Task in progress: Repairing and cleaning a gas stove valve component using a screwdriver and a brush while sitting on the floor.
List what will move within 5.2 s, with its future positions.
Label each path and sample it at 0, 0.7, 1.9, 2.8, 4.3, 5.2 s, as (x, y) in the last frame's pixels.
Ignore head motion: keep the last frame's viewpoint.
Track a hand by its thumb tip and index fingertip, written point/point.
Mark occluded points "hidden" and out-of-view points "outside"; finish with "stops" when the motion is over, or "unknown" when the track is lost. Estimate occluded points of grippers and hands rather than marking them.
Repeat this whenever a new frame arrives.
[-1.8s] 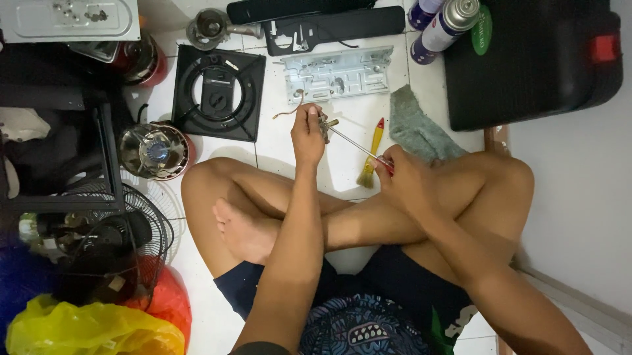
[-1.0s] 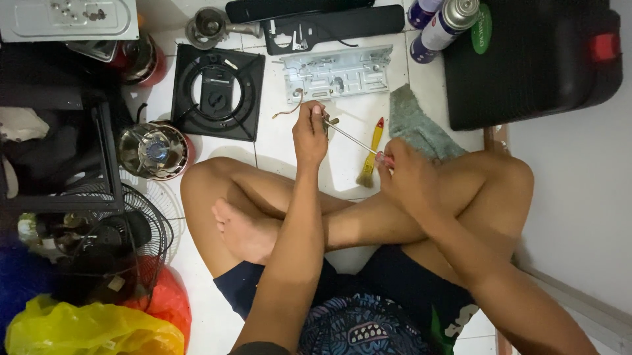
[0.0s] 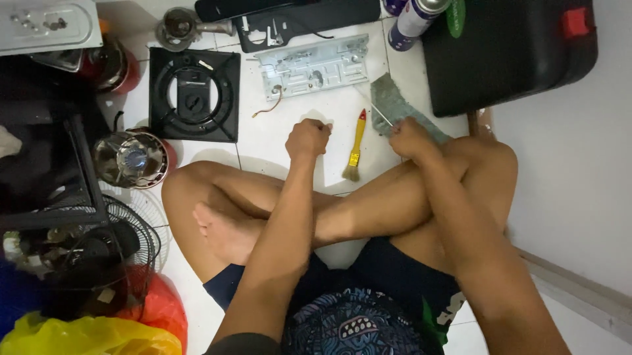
red-handled screwdriver: (379, 112) (385, 111) (367, 108) (337, 104) (361, 151) (354, 154)
metal gas valve body: (324, 131) (312, 150) (287, 129) (287, 125) (322, 125) (322, 124)
left hand: (326, 128)/(322, 132) (310, 132)/(307, 141) (268, 106)/(287, 113) (273, 110)/(286, 109) (334, 129)/(332, 114) (338, 120)/(333, 113)
right hand: (396, 134)/(402, 130) (401, 129)/(401, 129) (373, 125)/(375, 129) (335, 131)/(336, 134) (376, 164)/(375, 164) (369, 166)/(369, 166)

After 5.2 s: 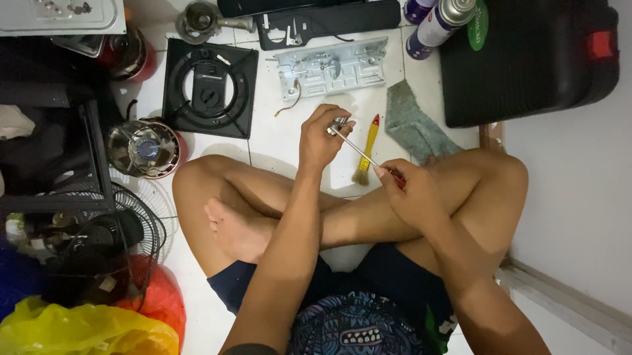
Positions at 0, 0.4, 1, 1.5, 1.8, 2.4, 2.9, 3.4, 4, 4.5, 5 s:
red-handled screwdriver: (367, 158) (365, 155) (368, 138) (373, 131) (375, 132) (374, 134) (373, 134) (373, 131) (366, 143) stops
metal gas valve body: (337, 126) (335, 121) (331, 123) (333, 127) (332, 127) (330, 125) (328, 124) (320, 122) (314, 131) (318, 131) (319, 130)
left hand: (353, 123)/(348, 116) (346, 117)/(342, 112) (342, 128)/(338, 110) (347, 133)/(339, 113) (345, 135)/(337, 113) (343, 132)/(335, 110) (340, 131)/(332, 108) (332, 126)/(325, 108) (323, 132)/(329, 129) stops
right hand: (382, 171)/(381, 170) (382, 154)/(380, 180) (380, 139)/(398, 144) (395, 131)/(404, 137) (391, 135)/(404, 134) (389, 138)/(401, 136) (388, 145)/(398, 135) (392, 145)/(401, 137) (381, 155)/(390, 151) (382, 155)/(388, 152) (379, 156)/(385, 153)

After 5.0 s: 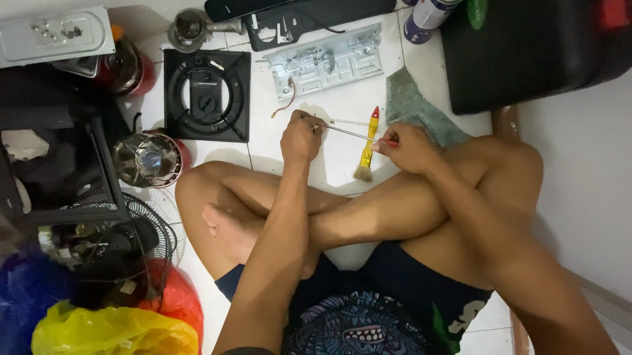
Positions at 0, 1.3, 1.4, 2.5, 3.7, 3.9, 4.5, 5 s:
red-handled screwdriver: (361, 136) (373, 134) (374, 136) (363, 150) (363, 149) (360, 144) (353, 140) (353, 141)
metal gas valve body: (315, 126) (315, 118) (315, 117) (311, 110) (316, 113) (315, 112) (313, 112) (312, 115)
left hand: (320, 130)/(325, 127) (313, 120)/(300, 99) (310, 117)/(301, 101) (322, 115)/(311, 95) (332, 117)/(320, 98) (329, 116)/(318, 97) stops
right hand: (377, 148)/(384, 145) (383, 150)/(395, 147) (385, 152)/(396, 149) (378, 164)/(388, 162) (380, 153)/(379, 170) (379, 145)/(384, 160) (358, 139)/(372, 137) (364, 137)/(376, 132)

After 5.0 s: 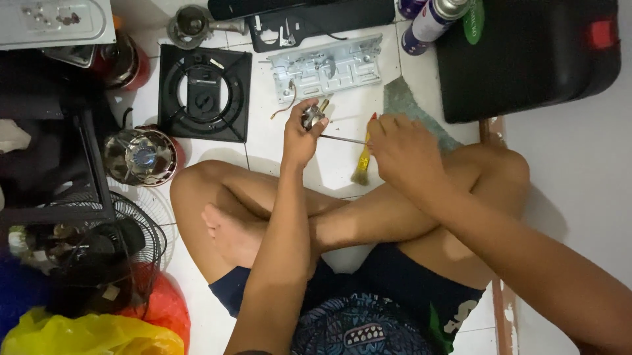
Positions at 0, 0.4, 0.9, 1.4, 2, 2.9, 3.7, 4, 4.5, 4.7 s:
red-handled screwdriver: (358, 141) (358, 141) (360, 136) (359, 139) (368, 131) (321, 102) (321, 101) (324, 101) (346, 102) (332, 102)
metal gas valve body: (312, 115) (312, 115) (310, 112) (307, 113) (300, 113) (310, 116) (308, 116) (307, 115) (300, 118) (300, 121)
left hand: (327, 117)/(316, 101) (325, 117)/(315, 101) (324, 115)/(313, 99) (321, 115)/(309, 99) (310, 108)/(298, 97) (322, 113)/(311, 106) (320, 111)/(309, 104) (320, 111)/(308, 104) (312, 114)/(298, 107) (311, 116)/(297, 112)
right hand: (370, 138)/(381, 133) (372, 141)/(381, 134) (375, 138)/(382, 132) (377, 139)/(382, 134) (371, 151)/(378, 150) (322, 131)/(329, 131) (325, 133)/(325, 133) (325, 132)/(324, 132) (345, 122)/(345, 123) (339, 125)/(338, 125)

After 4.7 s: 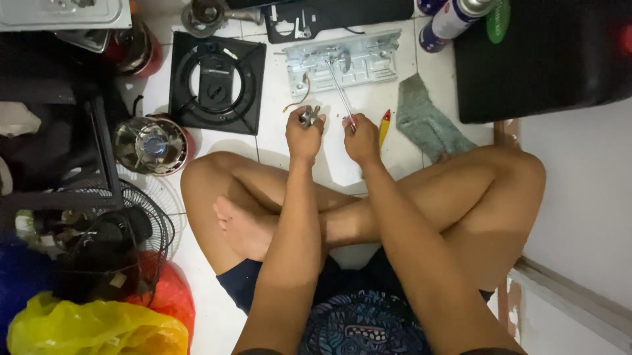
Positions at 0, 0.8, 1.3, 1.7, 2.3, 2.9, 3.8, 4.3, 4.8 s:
red-handled screwdriver: (344, 100) (404, 107) (398, 111) stops
metal gas valve body: (309, 117) (315, 120) (326, 119) (330, 115) (291, 120) (267, 120) (305, 154) (304, 152) (304, 148)
small square metal valve cover: hidden hidden hidden hidden (354, 127) (313, 132) stops
left hand: (321, 113)/(306, 108) (326, 116)/(311, 111) (329, 121)/(320, 106) (339, 107)/(329, 104) (271, 99)/(285, 100) (249, 99)/(258, 101) (308, 144)/(297, 147) (307, 140)/(305, 145) (303, 137)/(306, 141)
right hand: (349, 122)/(347, 123) (388, 123)/(413, 113) (331, 138)/(328, 112) (343, 111)/(329, 114) (336, 124)/(339, 122) (322, 108)/(323, 105) (350, 115)/(343, 117) (351, 125)/(353, 128) (336, 125)/(333, 124)

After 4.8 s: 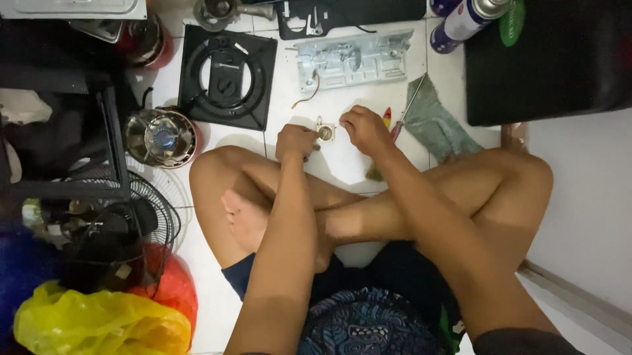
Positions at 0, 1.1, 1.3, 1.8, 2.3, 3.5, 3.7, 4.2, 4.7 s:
metal gas valve body: (310, 147) (311, 145) (314, 143) (316, 141) (316, 140) (307, 132) (305, 125) (327, 123) (329, 121)
left hand: (310, 136)/(312, 140) (313, 131)/(312, 134) (315, 130)/(314, 131) (317, 127)/(313, 130) (314, 127)/(314, 128) (299, 106)/(305, 118) (279, 95)/(308, 106) (307, 98)/(336, 97) (318, 100)/(331, 94)
right hand: (343, 125)/(340, 124) (355, 119)/(352, 117) (354, 120)/(351, 120) (346, 118)/(345, 116) (343, 119)/(344, 119) (356, 110)/(355, 110) (338, 123)/(337, 119) stops

